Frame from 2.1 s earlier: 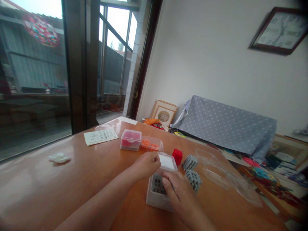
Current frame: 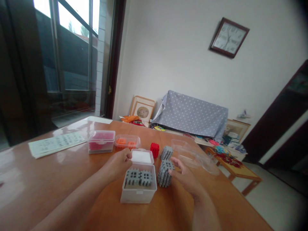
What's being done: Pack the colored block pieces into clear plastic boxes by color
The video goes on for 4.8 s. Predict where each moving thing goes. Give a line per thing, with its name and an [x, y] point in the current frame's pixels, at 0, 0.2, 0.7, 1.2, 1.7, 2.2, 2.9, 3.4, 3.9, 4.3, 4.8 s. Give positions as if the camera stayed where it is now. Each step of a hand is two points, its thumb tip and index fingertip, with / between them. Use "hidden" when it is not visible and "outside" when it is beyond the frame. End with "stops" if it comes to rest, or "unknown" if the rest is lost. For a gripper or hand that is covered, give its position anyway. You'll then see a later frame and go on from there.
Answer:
gray lattice block piece: [167, 166] [167, 166] [166, 163] [151, 169] [147, 176] stops
left hand: [127, 162]/[129, 161] [127, 162]/[129, 161] [130, 160]/[131, 158] [145, 175]/[149, 165] [142, 181]/[144, 174] [144, 183]/[145, 175] [144, 182]/[149, 170] [140, 175]/[145, 172] [139, 174]/[141, 179] [135, 162]/[137, 164] [134, 161]/[135, 163]
right hand: [171, 170]/[171, 159] [170, 170]/[170, 160] [167, 170]/[169, 158] [153, 177]/[156, 160] [165, 163]/[168, 150] [165, 163]/[168, 151] [165, 164]/[167, 153] [166, 163]/[167, 153] [177, 159]/[176, 153] [173, 170]/[172, 159] [171, 171]/[169, 162]

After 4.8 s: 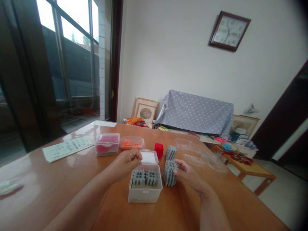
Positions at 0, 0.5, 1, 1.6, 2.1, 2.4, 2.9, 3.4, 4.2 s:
clear plastic box with white-labeled hinged lid: [145, 185] [145, 185] [142, 186] [140, 189] [143, 187] stops
gray lattice block piece: [171, 166] [172, 160] [144, 171] [139, 175] stops
gray lattice block piece: hidden hidden [170, 168] [170, 168] [170, 168] [170, 168] [170, 168] [171, 168] [161, 168]
left hand: [139, 162]/[140, 163] [139, 161]/[140, 162] [133, 161]/[133, 162] [134, 166]/[133, 166] [137, 169]/[135, 164] [140, 181]/[136, 165] [141, 180]/[138, 164] [140, 166]/[137, 160] [141, 161]/[141, 157]
right hand: [175, 170]/[174, 162] [175, 165]/[175, 157] [144, 180]/[146, 168] [140, 184]/[140, 169] [154, 167]/[153, 162] [174, 160]/[173, 158] [178, 161]/[176, 158] [174, 173]/[173, 161] [162, 175]/[163, 162]

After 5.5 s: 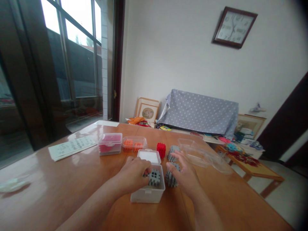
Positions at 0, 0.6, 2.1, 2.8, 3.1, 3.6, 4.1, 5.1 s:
gray lattice block piece: hidden hidden [173, 168] [168, 165] [147, 172] [142, 174] stops
left hand: [145, 178]/[148, 176] [150, 179]/[150, 180] [142, 166]/[144, 169] [141, 160]/[140, 163] [136, 160]/[135, 162] [136, 163]/[137, 165] [135, 163]/[136, 164] [139, 160]/[138, 163]
right hand: [169, 164]/[171, 155] [171, 163]/[173, 154] [177, 172]/[177, 163] [171, 169]/[171, 160] [149, 179]/[149, 167] [143, 181]/[143, 170] [154, 170]/[154, 163] [176, 176]/[175, 164]

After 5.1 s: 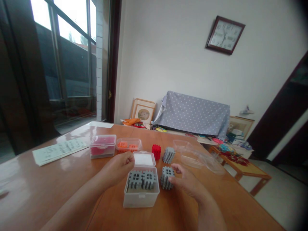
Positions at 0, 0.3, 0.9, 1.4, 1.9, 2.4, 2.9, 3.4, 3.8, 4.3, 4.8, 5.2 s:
clear plastic box with white-labeled hinged lid: [141, 188] [141, 188] [141, 191] [141, 191] [141, 191] [141, 191] [141, 191] [141, 191] [141, 191] [138, 192] [135, 195] [136, 195]
gray lattice block piece: [168, 172] [167, 172] [156, 171] [149, 172] [149, 176] stops
gray lattice block piece: hidden hidden hidden [167, 174] [167, 174] [167, 174] [167, 174] [168, 173] [169, 169] [140, 177] [133, 179] [134, 179]
left hand: [133, 163]/[132, 166] [133, 163]/[132, 166] [147, 181]/[150, 165] [141, 176]/[144, 167] [144, 183]/[144, 176] [143, 181]/[144, 177] [145, 177]/[145, 177] [137, 161]/[137, 167] [136, 162]/[136, 166] [130, 164]/[132, 166] [129, 168]/[132, 170] [130, 170]/[133, 170]
right hand: [170, 179]/[170, 166] [170, 178]/[169, 168] [157, 179]/[158, 164] [164, 168]/[167, 152] [167, 164]/[171, 152] [167, 164]/[170, 153] [172, 173]/[171, 163] [169, 179]/[169, 167] [171, 173]/[172, 165] [140, 186]/[142, 171] [135, 189]/[137, 173] [136, 186]/[139, 175]

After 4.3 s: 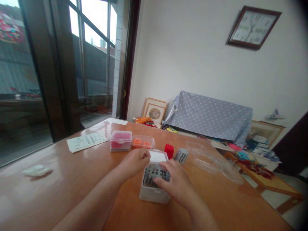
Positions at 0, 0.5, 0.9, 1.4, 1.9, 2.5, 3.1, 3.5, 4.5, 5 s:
gray lattice block piece: [157, 172] [149, 173] [150, 174] [150, 174] [153, 173] stops
gray lattice block piece: hidden hidden hidden hidden [181, 175] [181, 175] [182, 174] [175, 167] [161, 172] [162, 172]
left hand: [147, 159]/[149, 161] [146, 163]/[148, 165] [147, 165]/[150, 165] [148, 166]/[151, 168] [150, 170]/[153, 176] [152, 169]/[151, 175] [152, 168]/[151, 174] [150, 170]/[153, 174] [151, 171]/[156, 172] [159, 176]/[157, 172]
right hand: [156, 180]/[158, 167] [151, 183]/[153, 168] [152, 181]/[154, 171] [154, 176]/[156, 167] [190, 161]/[188, 160] [182, 179]/[183, 167] [184, 179]/[185, 172] [175, 175]/[176, 163] [170, 172]/[171, 163] [188, 165]/[186, 161]

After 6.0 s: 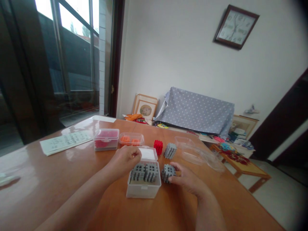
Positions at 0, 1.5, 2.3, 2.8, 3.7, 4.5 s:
gray lattice block piece: [169, 170] [141, 176] [137, 181] [137, 182] hidden hidden
left hand: [139, 156]/[139, 161] [138, 170]/[140, 170] [131, 178]/[136, 181] [130, 180]/[138, 185] stops
right hand: [170, 179]/[169, 164] [149, 173]/[145, 171] [145, 182]/[142, 189] [144, 185]/[140, 192] [175, 162]/[173, 162] [170, 176]/[171, 171]

